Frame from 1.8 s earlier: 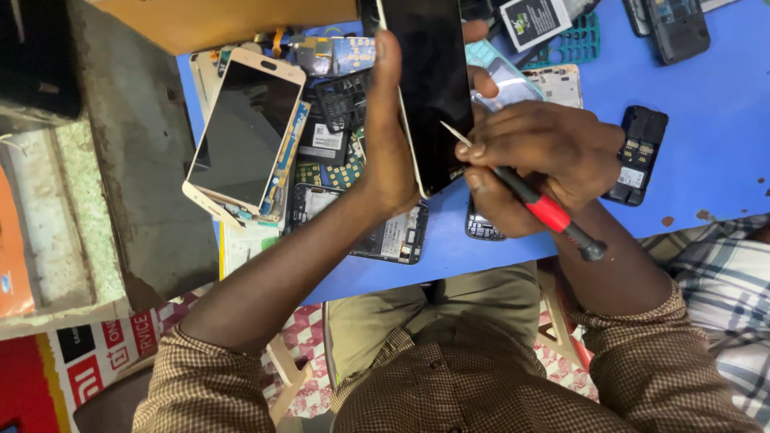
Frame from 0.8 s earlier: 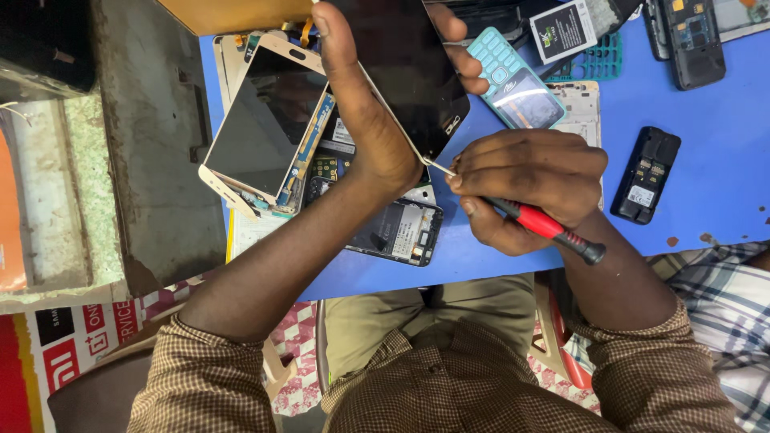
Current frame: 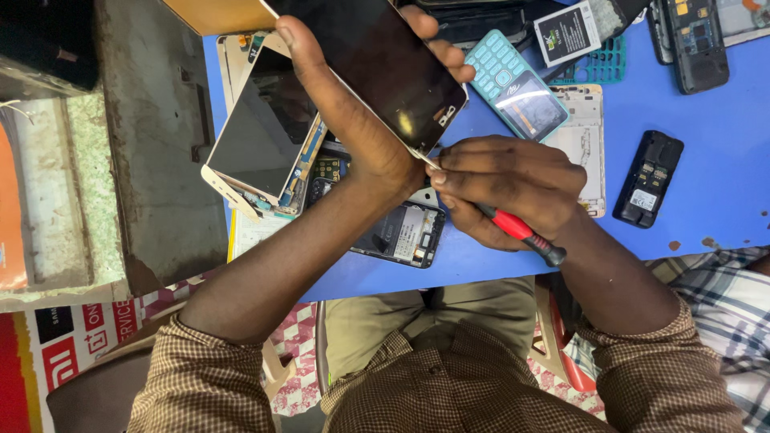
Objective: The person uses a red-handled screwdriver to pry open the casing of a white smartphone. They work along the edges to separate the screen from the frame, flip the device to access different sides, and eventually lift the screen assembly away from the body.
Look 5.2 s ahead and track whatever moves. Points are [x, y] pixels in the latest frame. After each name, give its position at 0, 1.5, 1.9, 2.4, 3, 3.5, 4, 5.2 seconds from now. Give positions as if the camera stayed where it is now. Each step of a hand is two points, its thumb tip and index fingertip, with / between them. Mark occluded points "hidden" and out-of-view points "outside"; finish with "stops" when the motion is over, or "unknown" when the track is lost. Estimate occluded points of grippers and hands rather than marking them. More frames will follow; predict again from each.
white-framed smartphone with black screen: [375, 54] [395, 63] [398, 67] [403, 68] [410, 70] [453, 83] [483, 94] [403, 38]
red and black screwdriver: [496, 216] [496, 227] [512, 233] [511, 229] [508, 230] [521, 225] [543, 226] [576, 142]
left hand: [263, 32]/[400, 21] [314, 65]/[437, 43] [307, 50]/[434, 44] [312, 45]/[438, 55] [340, 77]/[445, 56] [395, 96]/[477, 57] [414, 108]/[514, 81] outside
right hand: [439, 181]/[442, 177] [436, 188]/[448, 180] [457, 200]/[457, 194] [454, 194]/[455, 187] [453, 188]/[453, 184] [464, 181]/[471, 179] [484, 184]/[496, 175] [503, 132]/[504, 115]

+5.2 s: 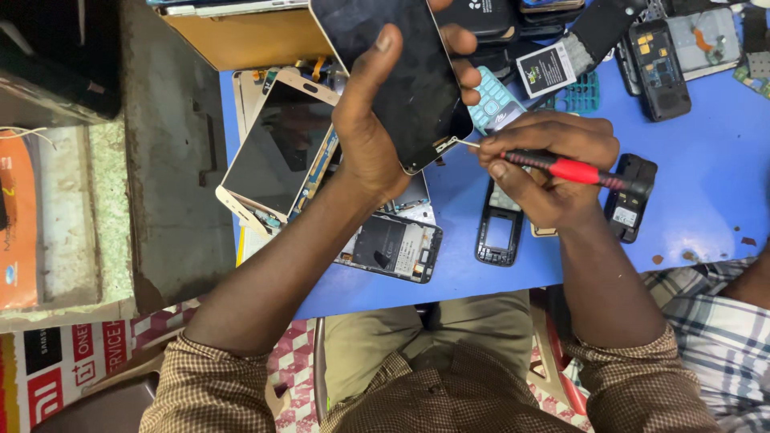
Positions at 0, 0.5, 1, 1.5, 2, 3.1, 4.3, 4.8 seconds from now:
white-framed smartphone with black screen: [399, 75] [392, 73] [390, 75] [401, 80] [397, 80] [394, 81] [400, 80] [473, 119]
red and black screwdriver: [556, 166] [565, 161] [555, 161] [547, 165] [537, 176] [519, 194] [575, 182] [607, 172]
left hand: [382, 38]/[440, 15] [382, 41]/[437, 24] [391, 47]/[457, 57] [367, 48]/[443, 32] [388, 48]/[437, 30] [406, 87]/[442, 52] [310, 33]/[446, 31] [418, 61]/[515, 91]
right hand: [491, 157]/[491, 142] [497, 144]/[498, 136] [490, 147]/[492, 142] [488, 151]/[487, 145] [481, 155]/[480, 152] [475, 168]/[471, 166] [529, 145]/[516, 134] [568, 132]/[565, 102]

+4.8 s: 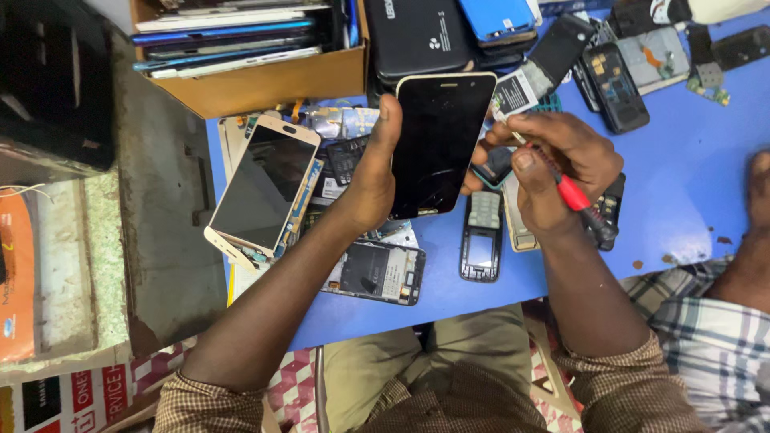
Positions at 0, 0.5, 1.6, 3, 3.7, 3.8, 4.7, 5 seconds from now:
white-framed smartphone with black screen: [436, 144] [439, 163] [443, 169] [391, 166] [428, 192] [429, 194] [477, 138] [478, 139]
red and black screwdriver: [563, 183] [565, 183] [548, 183] [486, 219] [467, 248] [467, 255] [546, 197] [546, 200]
left hand: [377, 98]/[473, 116] [390, 108]/[478, 116] [417, 134]/[466, 107] [360, 103]/[386, 39] [437, 116]/[478, 147] [451, 136]/[474, 127] [495, 215]/[462, 98] [499, 222]/[455, 92]
right hand: [523, 149]/[518, 123] [516, 156]/[511, 118] [494, 140]/[493, 126] [418, 218]/[430, 197] [416, 246]/[419, 227] [415, 264]/[412, 237] [483, 172]/[505, 141] [488, 207]/[513, 149]

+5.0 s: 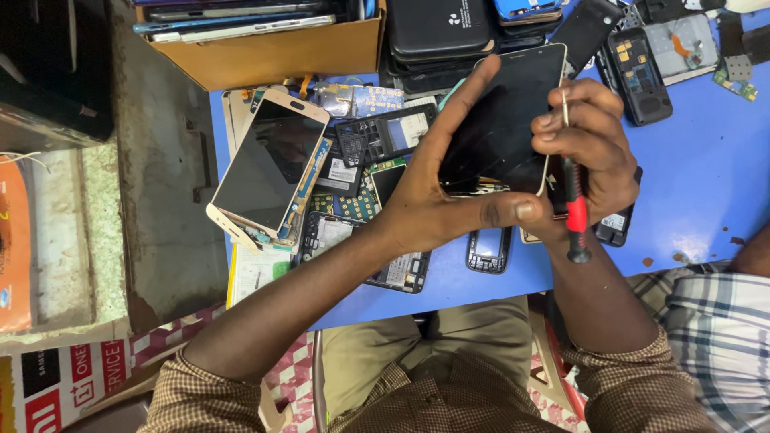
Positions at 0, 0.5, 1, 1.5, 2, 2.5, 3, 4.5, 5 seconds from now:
white-framed smartphone with black screen: [505, 126] [519, 114] [500, 137] [506, 159] [505, 159] [507, 156] [473, 140] [436, 118] [445, 130]
red and black screwdriver: [574, 196] [594, 187] [579, 186] [585, 176] [587, 177] [587, 175] [574, 160] [546, 235] [519, 243]
left hand: [522, 217]/[483, 74] [484, 186]/[444, 55] [454, 193]/[505, 116] [512, 233]/[497, 110] [517, 227]/[493, 115] [521, 225]/[494, 117] [522, 214]/[476, 85] [507, 169]/[430, 83] [504, 172]/[437, 86]
right hand: [511, 201]/[541, 140] [555, 150]/[568, 132] [553, 190]/[552, 144] [551, 172]/[558, 131] [560, 180]/[553, 126] [557, 171]/[554, 126] [527, 153]/[538, 112] [492, 205]/[496, 190] [469, 208]/[475, 200]

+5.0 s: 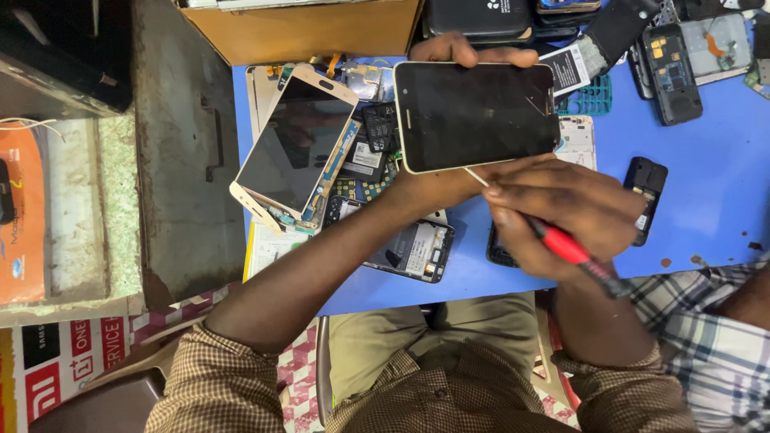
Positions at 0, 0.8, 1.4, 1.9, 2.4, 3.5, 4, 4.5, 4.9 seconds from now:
red and black screwdriver: [549, 235] [547, 237] [537, 240] [535, 244] [528, 244] [519, 245] [520, 245] [518, 249] [504, 250]
left hand: [535, 162]/[471, 70] [546, 157]/[473, 76] [548, 156]/[474, 82] [543, 159]/[475, 85] [544, 160]/[472, 89] [542, 171]/[476, 90] [546, 169]/[482, 90] [548, 177]/[480, 84] [540, 171]/[478, 83]
right hand: [498, 197]/[505, 189] [499, 204]/[503, 193] [493, 209]/[489, 197] [489, 217]/[486, 202] [476, 216]/[478, 204] [458, 226]/[471, 214] [461, 230]/[473, 217] [457, 228]/[468, 222] [445, 229]/[453, 221]

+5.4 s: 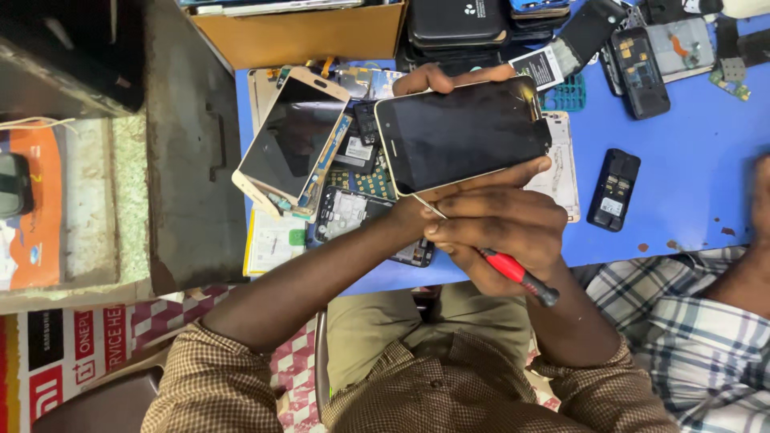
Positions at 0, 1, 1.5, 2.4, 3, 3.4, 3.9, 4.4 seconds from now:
white-framed smartphone with black screen: [462, 133] [440, 153] [441, 152] [444, 155] [444, 161] [454, 167] stops
red and black screwdriver: [492, 257] [466, 258] [466, 257] [472, 252] [494, 254] [485, 254] [483, 255] [473, 257]
left hand: [470, 157]/[527, 163] [454, 177]/[490, 185] [451, 177]/[507, 169] [446, 174]/[494, 166] [477, 205]/[470, 144] [490, 212]/[447, 137] [489, 199]/[451, 141] [480, 203]/[445, 148]
right hand: [437, 236]/[439, 226] [417, 252]/[415, 241] [418, 249]/[415, 239] [423, 246]/[421, 234] [437, 252]/[436, 241] [432, 236]/[437, 214] [436, 219]/[437, 208] [431, 217]/[442, 209]

